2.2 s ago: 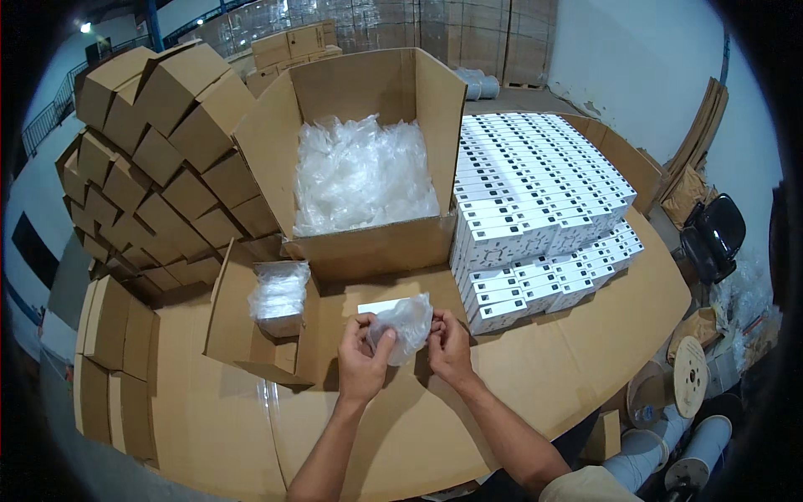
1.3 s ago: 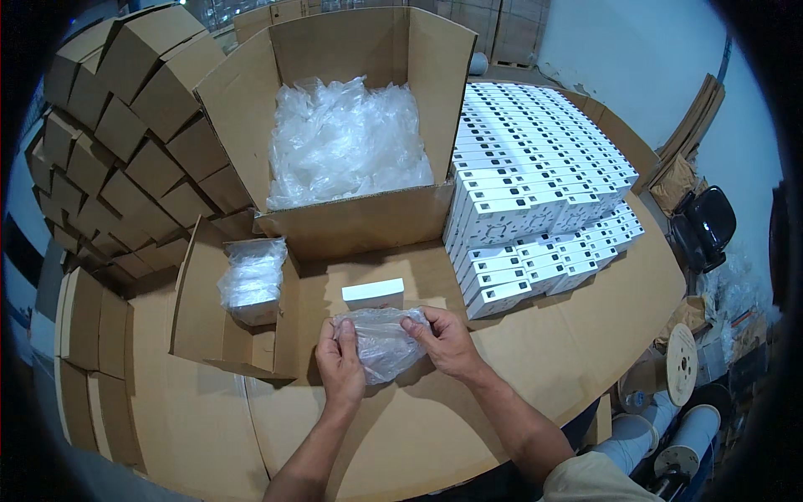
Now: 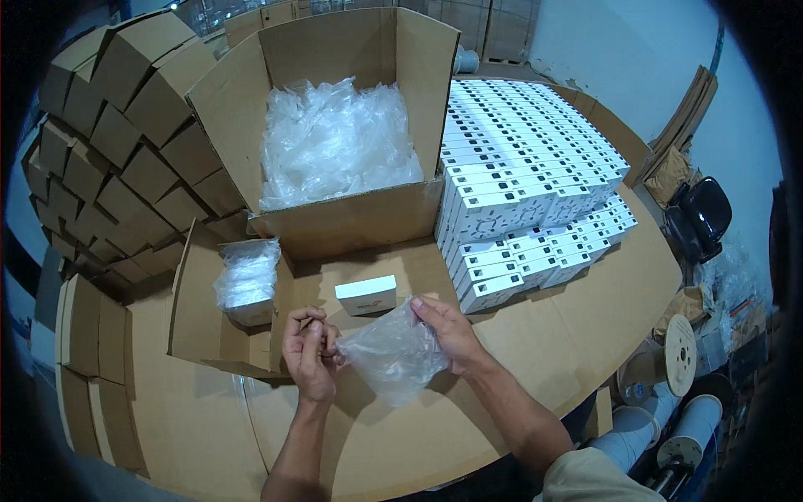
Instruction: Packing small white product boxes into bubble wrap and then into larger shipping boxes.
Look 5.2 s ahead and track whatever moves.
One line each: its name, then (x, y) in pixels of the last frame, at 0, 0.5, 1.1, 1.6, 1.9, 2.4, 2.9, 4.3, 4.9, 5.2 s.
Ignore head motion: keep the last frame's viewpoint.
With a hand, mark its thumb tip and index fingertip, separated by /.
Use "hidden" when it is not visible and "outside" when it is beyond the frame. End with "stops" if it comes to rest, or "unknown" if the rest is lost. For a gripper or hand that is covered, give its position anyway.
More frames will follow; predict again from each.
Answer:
clear plastic bag: (393, 354) (370, 318) (371, 319) (388, 330) (393, 337) (381, 335) (387, 354) (387, 345) stops
left hand: (324, 326)/(322, 315) (347, 323)/(347, 328) (326, 318)/(332, 327) (359, 329)/(346, 310) (368, 338)/(359, 333) (355, 328)/(336, 326) (368, 339)/(346, 338) (343, 322)/(353, 333) (387, 340)/(369, 325) (391, 345)/(370, 322)
right hand: (414, 301)/(407, 319) (412, 304)/(393, 317) (401, 320)/(400, 321) (422, 298)/(415, 308) (420, 303)/(413, 313) (412, 316)/(408, 306) (407, 340)/(416, 332) (420, 303)/(416, 319) (412, 306)/(405, 306) (420, 307)/(422, 292)

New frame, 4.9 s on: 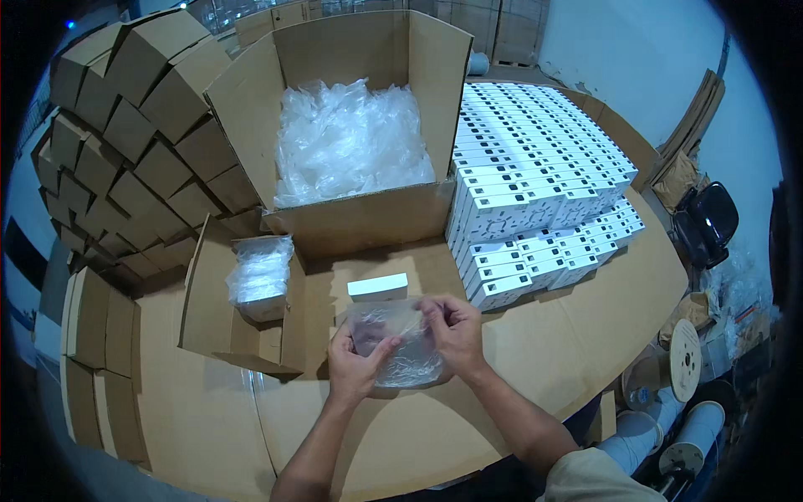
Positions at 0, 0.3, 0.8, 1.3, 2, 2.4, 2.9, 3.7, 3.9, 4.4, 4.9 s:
clear plastic bag: (397, 343) (398, 340) (394, 340) (393, 339) (374, 336) (388, 341) (390, 332) (388, 334) (388, 335) (386, 336) (386, 328)
small white product box: (378, 290) (378, 290) (378, 290) (378, 290) (378, 290) (378, 290) (379, 294) (391, 258) (396, 255) (390, 282) (391, 300)
left hand: (397, 338)/(380, 322) (401, 342)/(381, 319) (401, 341)/(380, 315) (406, 346)/(380, 320) (402, 347)/(383, 319) (406, 355)/(389, 327) (400, 347)/(382, 323) (399, 350)/(382, 328) (398, 351)/(382, 329) (394, 347)/(377, 323) (395, 343)/(378, 315)
right hand: (422, 304)/(416, 305) (431, 305)/(433, 290) (417, 321)/(423, 301) (419, 325)/(424, 316) (398, 351)/(394, 337) (400, 324)/(391, 308) (413, 300)/(401, 276) (418, 279)/(429, 259) (429, 274)/(443, 259) (426, 277)/(437, 270) (420, 285)/(429, 276)

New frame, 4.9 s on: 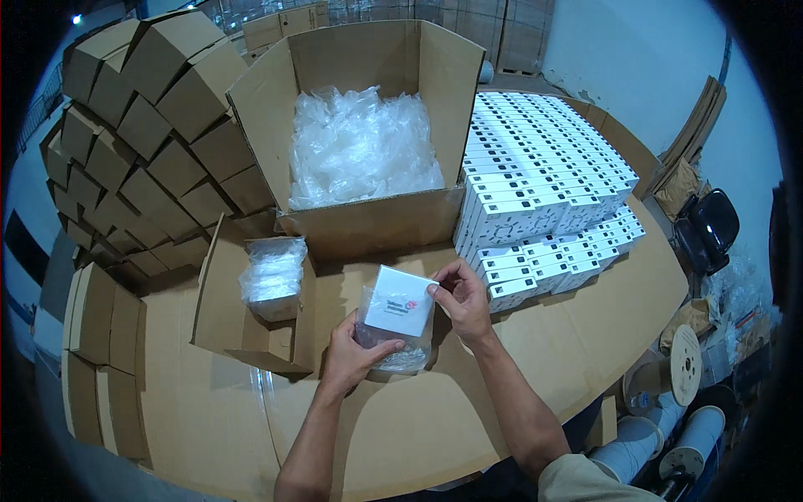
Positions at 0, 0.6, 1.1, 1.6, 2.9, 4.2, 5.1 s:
small white product box: (401, 301) (382, 292) (388, 325) (391, 323) (396, 326) (408, 323) (394, 326)
left hand: (404, 344)/(388, 317) (376, 312)/(368, 308) (378, 313)/(371, 308) (358, 304)/(371, 302) (374, 311)/(360, 316) (395, 334)/(397, 321) (396, 333)/(386, 315)
right hand: (430, 287)/(439, 278) (404, 305)/(401, 294) (406, 300)/(399, 292) (414, 295)/(401, 293) (414, 304)/(417, 297) (415, 327)/(407, 311) (414, 327)/(404, 309)

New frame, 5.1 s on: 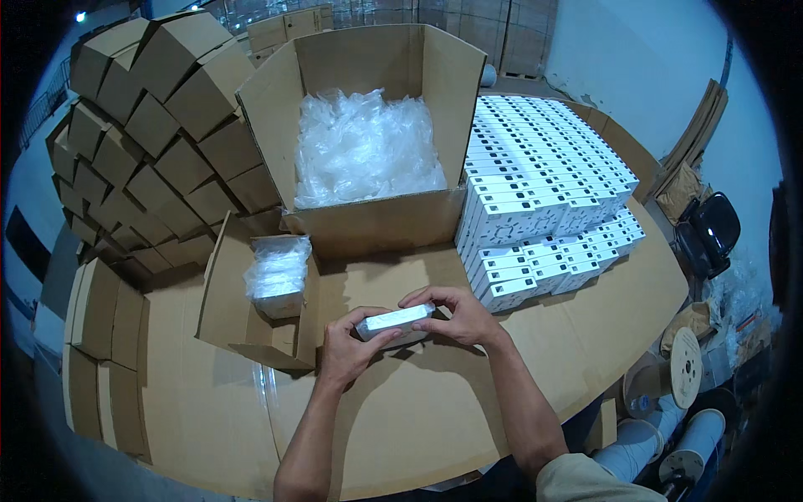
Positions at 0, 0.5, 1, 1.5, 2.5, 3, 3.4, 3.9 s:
clear plastic bag: (395, 324) (397, 324) (399, 325) (399, 326) (294, 259) (276, 285) (266, 297) (271, 300)
small white product box: (395, 324) (397, 324) (399, 325) (399, 326) (295, 261) (278, 288) (267, 300) (271, 303)
left hand: (397, 331)/(388, 314) (400, 332)/(389, 317) (401, 333)/(391, 318) (401, 335)/(390, 320) (400, 409)/(388, 380) (400, 421)/(388, 395) stops
right hand: (415, 326)/(406, 307) (414, 326)/(409, 309) (415, 328)/(411, 311) (415, 330)/(410, 310) (327, 271)/(329, 252) (308, 290)/(307, 271) (294, 300)/(291, 285) (294, 304)/(288, 293)

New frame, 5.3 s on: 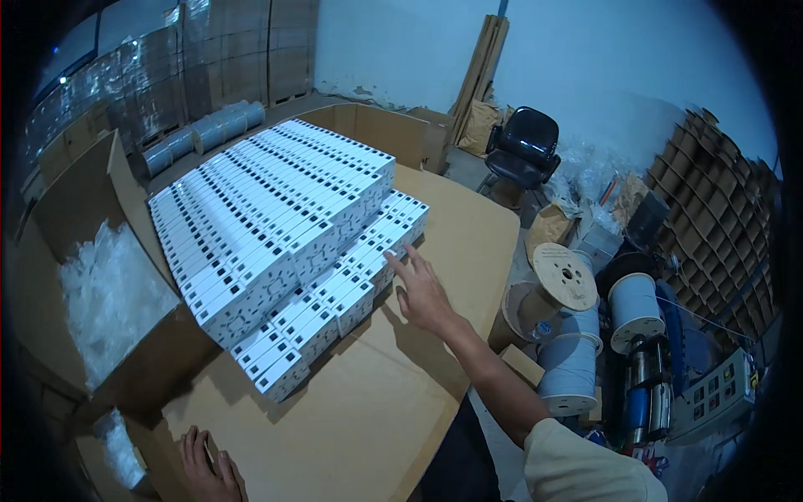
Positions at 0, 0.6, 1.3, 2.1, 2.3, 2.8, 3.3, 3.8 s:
small white product box: (388, 267) (393, 292) (338, 377) (193, 437) (185, 420) (196, 423) (190, 427) (190, 427)
left hand: (221, 454)/(202, 435) (219, 452)/(201, 435) (216, 452)/(205, 437) (188, 447)/(193, 439) (193, 442)/(182, 428) (202, 444)/(187, 428) (192, 445)/(175, 432) (88, 325)/(77, 314)
right hand: (402, 291)/(388, 254) (415, 300)/(406, 280) (362, 370)/(349, 357) (224, 439)/(209, 429) (222, 421)/(214, 403) (230, 417)/(215, 392) (244, 410)/(216, 383) (248, 403)/(224, 382)

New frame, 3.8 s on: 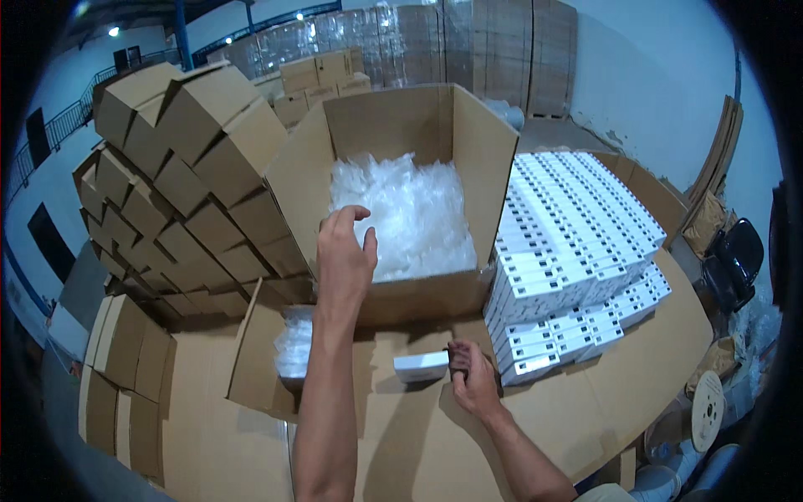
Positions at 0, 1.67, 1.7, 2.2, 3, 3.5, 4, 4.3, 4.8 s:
clear plastic bag: hidden (444, 354) (444, 370) (430, 408) (429, 411) (437, 404) (428, 426) (422, 422) (422, 415)
left hand: (372, 231)/(364, 216) (428, 336)/(425, 332) (427, 356)/(425, 351) (418, 396)/(415, 395) (425, 407)/(416, 390) (407, 421)/(409, 402) (405, 399)/(407, 403) (382, 388)/(387, 396) (385, 391)/(388, 394)
right hand: (464, 371)/(458, 344) (469, 368)/(465, 351) (470, 371)/(465, 355) (444, 399)/(445, 387) (449, 399)/(453, 391) (462, 383)/(466, 374) (448, 400)/(447, 382) (444, 403)/(442, 381) (453, 378)/(449, 374)

